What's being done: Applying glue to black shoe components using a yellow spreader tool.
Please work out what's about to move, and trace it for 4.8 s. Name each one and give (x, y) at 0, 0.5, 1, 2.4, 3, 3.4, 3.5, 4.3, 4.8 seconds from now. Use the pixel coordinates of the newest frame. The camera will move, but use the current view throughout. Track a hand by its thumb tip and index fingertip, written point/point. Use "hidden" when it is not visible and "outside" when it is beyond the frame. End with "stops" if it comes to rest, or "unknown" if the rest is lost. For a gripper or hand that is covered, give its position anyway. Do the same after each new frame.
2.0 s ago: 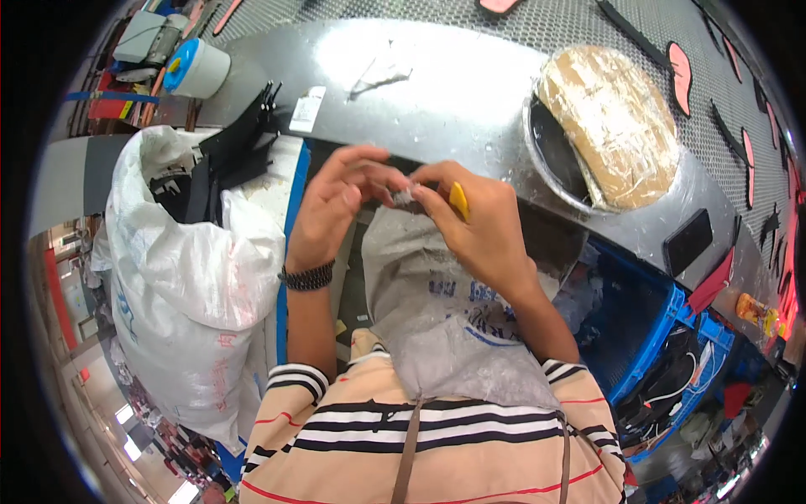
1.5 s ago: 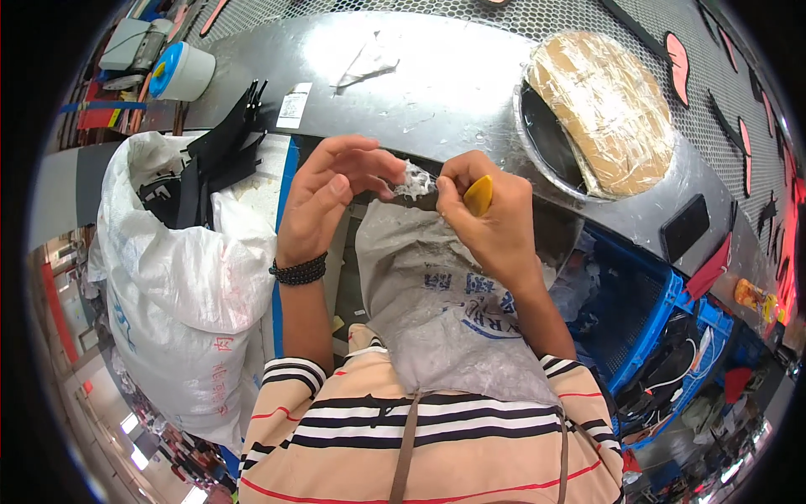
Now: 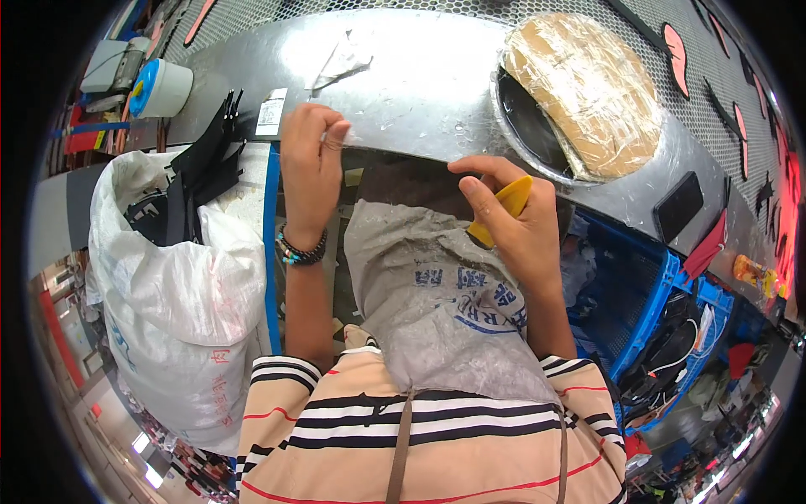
yellow glue spreader: (502, 208) (509, 215) (504, 215) (517, 225) (523, 221) (534, 219) (535, 221) (537, 195) (549, 191)
small whitish wad of dried glue: (343, 130) hidden hidden (463, 192) (375, 199) hidden hidden hidden hidden
black shoe strap with end tabs: hidden hidden hidden hidden hidden hidden hidden (220, 122) (197, 113)
left hand: (358, 121)/(340, 127) (328, 100)/(328, 98) (302, 112)/(298, 128) (447, 204)/(452, 173) (375, 209)/(372, 192) (296, 219)/(289, 197) (289, 195)/(286, 189) (208, 136)/(206, 130) (182, 125)/(179, 118)
right hand: (465, 184)/(460, 171) (476, 193)/(467, 184) (469, 193)/(462, 185) (479, 187)/(477, 182) (482, 190)/(482, 195) (508, 181)/(500, 187) (512, 184)/(503, 186) (541, 186)/(533, 166) (555, 180)/(548, 162)

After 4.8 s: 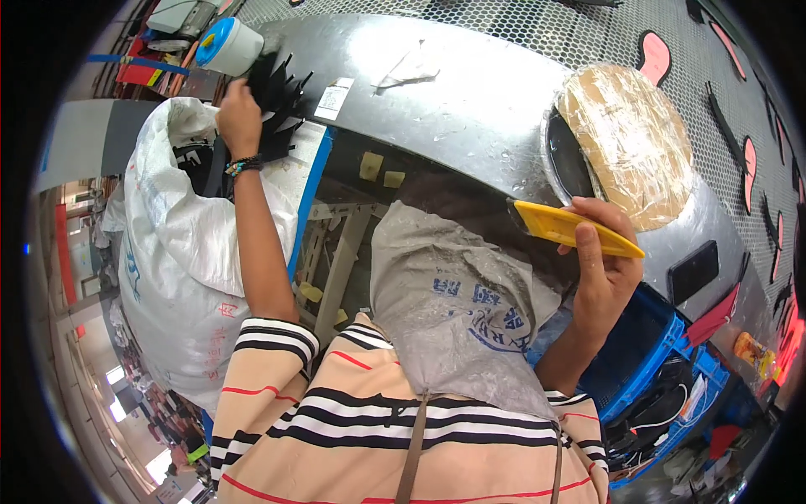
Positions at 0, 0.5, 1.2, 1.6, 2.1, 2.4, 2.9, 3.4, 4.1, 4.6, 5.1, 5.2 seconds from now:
yellow glue spreader: (574, 229) (604, 205) (600, 188) (605, 186) (580, 190) (580, 204) (604, 197) (631, 192) (615, 218) (643, 254) (615, 245) (581, 235)
black shoe strap with end tabs: (263, 79) (417, 234) (408, 162) (417, 153) (434, 131) (441, 117) (426, 117) (437, 122) (450, 125) (461, 123) (546, 102) (483, 135)
left hand: (246, 86)/(244, 80) (417, 238)/(471, 225) (446, 162)/(457, 144) (457, 150)/(463, 133) (480, 140)/(487, 133) (489, 128)/(493, 126) (472, 111)/(484, 106) (486, 126)/(491, 108) (489, 125)/(506, 117) (474, 147)/(478, 134) (508, 194)/(498, 128) (525, 166)/(542, 124)
right hand: (582, 221)/(579, 203) (601, 197)/(607, 184) (590, 179)/(597, 170) (599, 173)/(604, 168) (566, 188)/(576, 175) (560, 204)/(566, 191) (602, 180)/(608, 170) (621, 169)/(629, 158) (615, 202)/(625, 195) (613, 213)/(628, 192) (623, 194)/(611, 191) (573, 201)/(575, 186)

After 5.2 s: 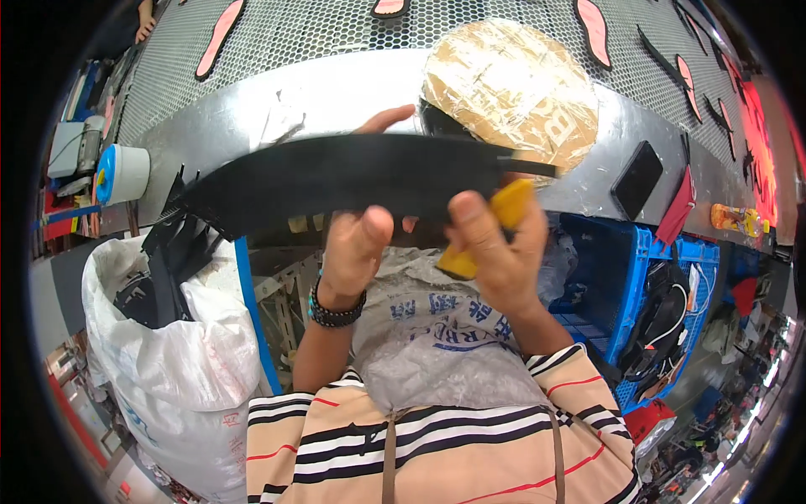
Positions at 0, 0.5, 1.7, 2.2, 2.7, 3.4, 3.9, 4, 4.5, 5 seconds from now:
yellow glue spreader: (489, 227) (501, 161) (471, 192) (471, 215) (527, 187) (496, 185) (554, 194) (574, 192) (556, 182) (499, 164)
black shoe strap with end tabs: (353, 174) (311, 192) (313, 194) (313, 188) (314, 194) (312, 173) outside stops
black shoe strap with end tabs: hidden hidden hidden hidden hidden hidden hidden hidden (180, 194) (342, 260)
left hand: (393, 197)/(407, 131) (343, 186)/(346, 178) (366, 179)/(359, 158) (361, 170)/(355, 151) (358, 177)/(352, 151) (340, 170)/(357, 160) (273, 23)/(288, 26) (224, 66)/(240, 72) (171, 207)/(166, 192) (332, 256)/(329, 231)
right hand: (463, 200)/(464, 179) (493, 161)/(495, 148) (459, 215)/(448, 194) (459, 198)/(472, 192) (505, 169)/(519, 166) (495, 168)/(504, 159) (554, 178)/(566, 172) (575, 178)/(586, 168) (554, 169)/(563, 152) (488, 165)/(492, 151)

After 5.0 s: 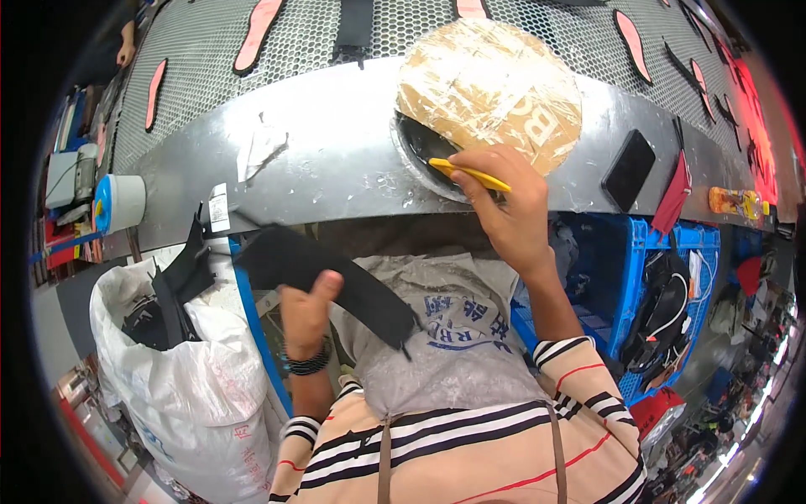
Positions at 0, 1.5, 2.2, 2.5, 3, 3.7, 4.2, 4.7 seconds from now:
yellow glue spreader: (470, 174) (459, 219) (453, 179) (521, 176) (483, 221) (471, 170) (486, 174) (424, 244)
black shoe strap with end tabs: (330, 280) (276, 207) (276, 218) (278, 206) (357, 142) (280, 213) (288, 215) (288, 220)
left hand: (320, 277)/(315, 254) (321, 201)/(333, 193) (317, 202)/(332, 188) (313, 201)/(329, 203) (297, 198)/(274, 176) (315, 204)/(332, 194) (323, 206)/(314, 192) (330, 209)/(320, 197)
right hand: (459, 176)/(462, 162) (439, 245)/(432, 218) (437, 166)/(438, 150) (503, 152)/(510, 132) (429, 195)/(436, 192) (454, 169)/(459, 157) (465, 161)/(464, 154) (405, 250)/(402, 231)

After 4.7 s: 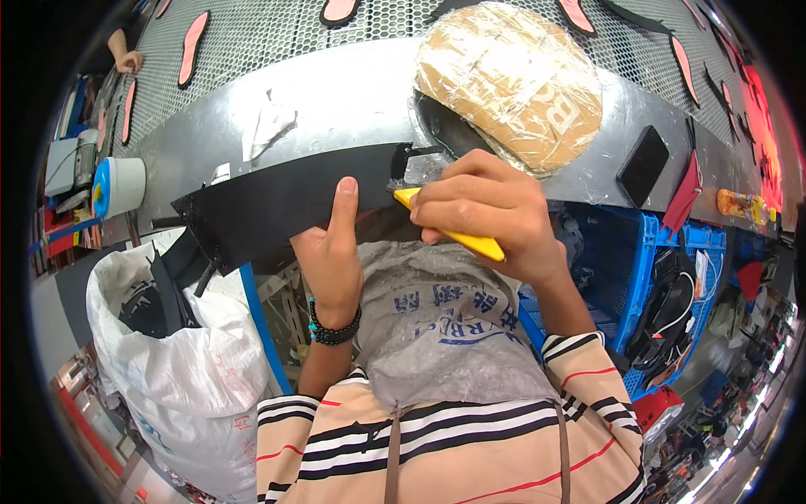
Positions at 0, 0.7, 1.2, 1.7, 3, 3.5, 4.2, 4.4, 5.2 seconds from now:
yellow glue spreader: (450, 224) (465, 203) (491, 151) (549, 209) (642, 253) (580, 167) (593, 193) (594, 203) (591, 207)
black shoe strap with end tabs: (300, 195) (283, 195) (280, 204) (291, 43) outside stops
bunch of black shoe straps: (184, 262) (184, 262) (184, 262) (184, 262) hidden (180, 270) (193, 216) (185, 245) (185, 257)
left hand: (346, 184)/(336, 171) (324, 175)/(316, 160) (322, 185)/(319, 164) (265, 59)/(286, 66) outside (173, 290)/(159, 289) (167, 255)/(158, 237) (161, 248)/(148, 241) (204, 263)/(173, 227)
right hand: (428, 230)/(427, 209) (439, 189)/(443, 172) (475, 139)/(482, 123) (538, 190)/(539, 179) (643, 240)/(654, 234) (604, 173)/(596, 146) (622, 201)/(610, 175) (621, 207)/(609, 182) (624, 218)/(615, 185)

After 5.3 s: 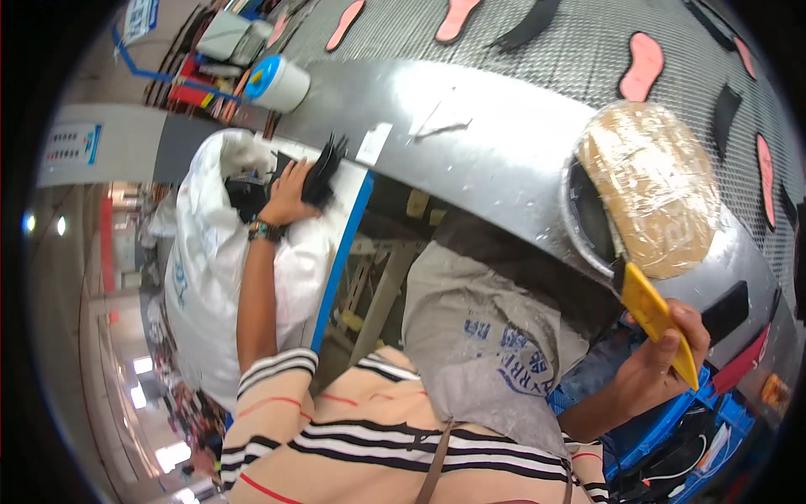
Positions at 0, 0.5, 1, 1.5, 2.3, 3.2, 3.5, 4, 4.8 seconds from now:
yellow glue spreader: (656, 321) (661, 334) (648, 280) (613, 251) (630, 244) (544, 292) (553, 287) (610, 272) (657, 264)
black shoe strap with end tabs: hidden hidden hidden (464, 268) (411, 195) (429, 195) (424, 190) (420, 207) (431, 182)
bunch of black shoe straps: (320, 176) (343, 83) (434, 112) stops
left hand: (316, 213)/(311, 162) (345, 105)/(332, 89) (315, 94)/(318, 76) (472, 298)/(489, 253) (454, 210)/(450, 188) (485, 202)/(484, 203) (493, 195)/(479, 174) (481, 202)/(476, 182) (469, 199)/(470, 191)
right hand: (675, 335)/(678, 308) (672, 339)/(674, 320) (648, 283)/(650, 262) (606, 250)/(615, 237) (630, 235)/(631, 225) (539, 310)/(540, 286) (532, 304)/(532, 285) (601, 254)/(617, 251) (656, 250)/(661, 242)

